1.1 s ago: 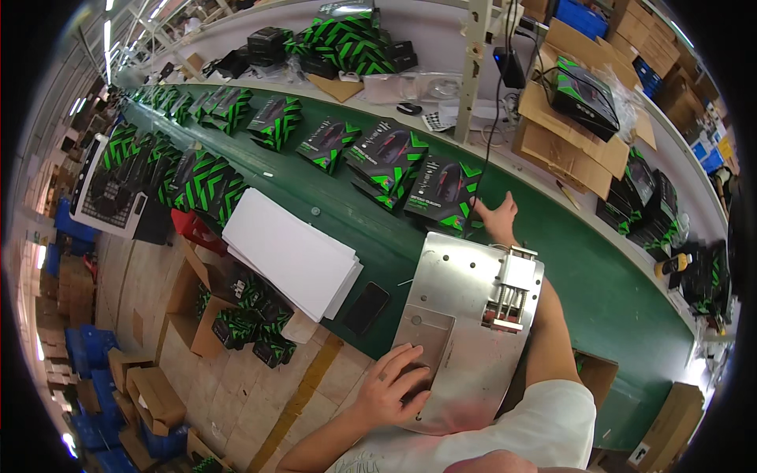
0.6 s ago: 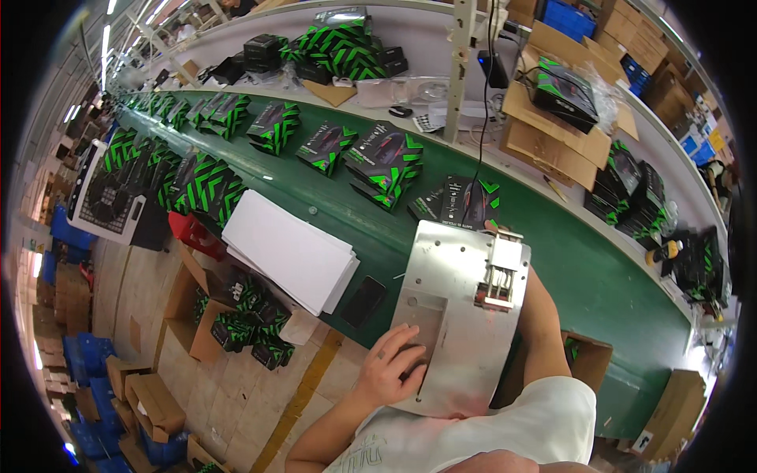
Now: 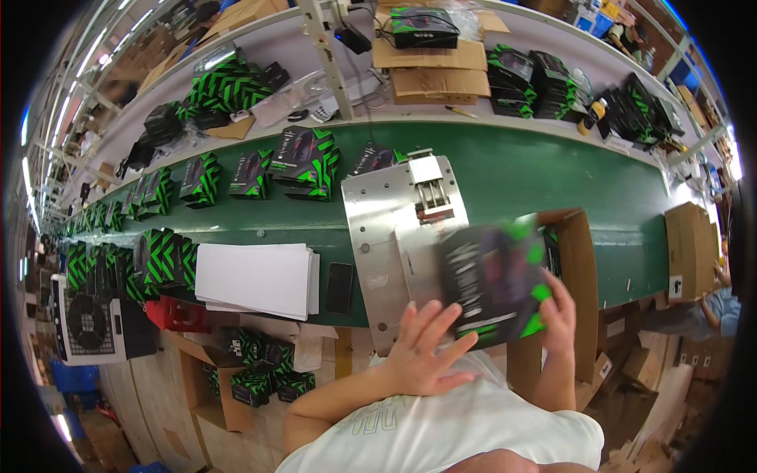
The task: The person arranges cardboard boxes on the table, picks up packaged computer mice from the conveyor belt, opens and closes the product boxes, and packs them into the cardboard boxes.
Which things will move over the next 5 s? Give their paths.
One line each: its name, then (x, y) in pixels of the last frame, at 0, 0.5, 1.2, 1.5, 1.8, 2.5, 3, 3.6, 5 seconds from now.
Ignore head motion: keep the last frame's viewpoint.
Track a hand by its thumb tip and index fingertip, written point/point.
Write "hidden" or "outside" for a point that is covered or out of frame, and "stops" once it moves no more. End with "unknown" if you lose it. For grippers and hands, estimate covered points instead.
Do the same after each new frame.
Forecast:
black and green mouse box: (494, 281) (447, 236) (479, 312) (451, 251) (480, 291) (479, 311) (579, 343) (549, 358) (545, 326)
left hand: (466, 370)/(463, 328) (456, 312)/(459, 267) (448, 301)/(435, 288) (424, 221)/(412, 206) (436, 242)/(438, 206) (457, 302)/(448, 247) (492, 392)/(533, 380) (481, 455)/outside (551, 430)/(597, 423)
right hand: (546, 306)/(553, 268) (483, 293)/(491, 254) (514, 347)/(548, 297) (468, 311)/(477, 257) (488, 346)/(527, 266) (512, 297)/(528, 242) (594, 378)/(635, 348) (553, 353)/(564, 319) (546, 328)/(560, 313)

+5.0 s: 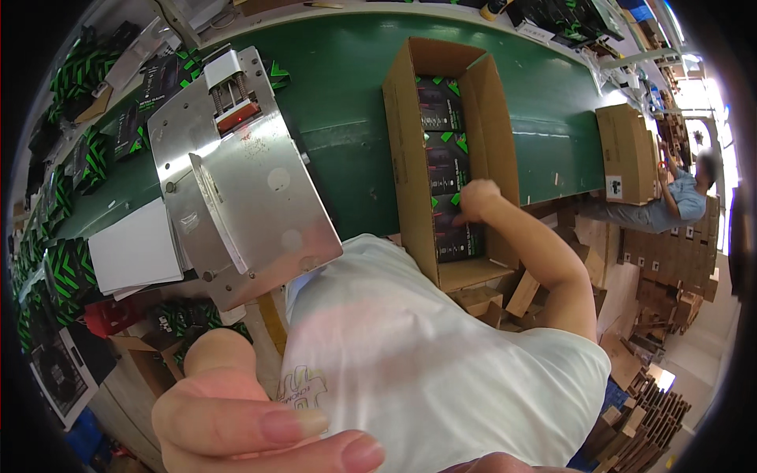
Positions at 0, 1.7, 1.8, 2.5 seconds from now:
black and green mouse box: (272, 76) (352, 6) (388, 32) (77, 299)
left hand: outside (268, 277)/(251, 267) (269, 288)/(249, 279) (320, 234)/(300, 175)
right hand: (459, 231)/(476, 212) (495, 4)/outside (534, 27)/(521, 17) (357, 205)/(344, 148)

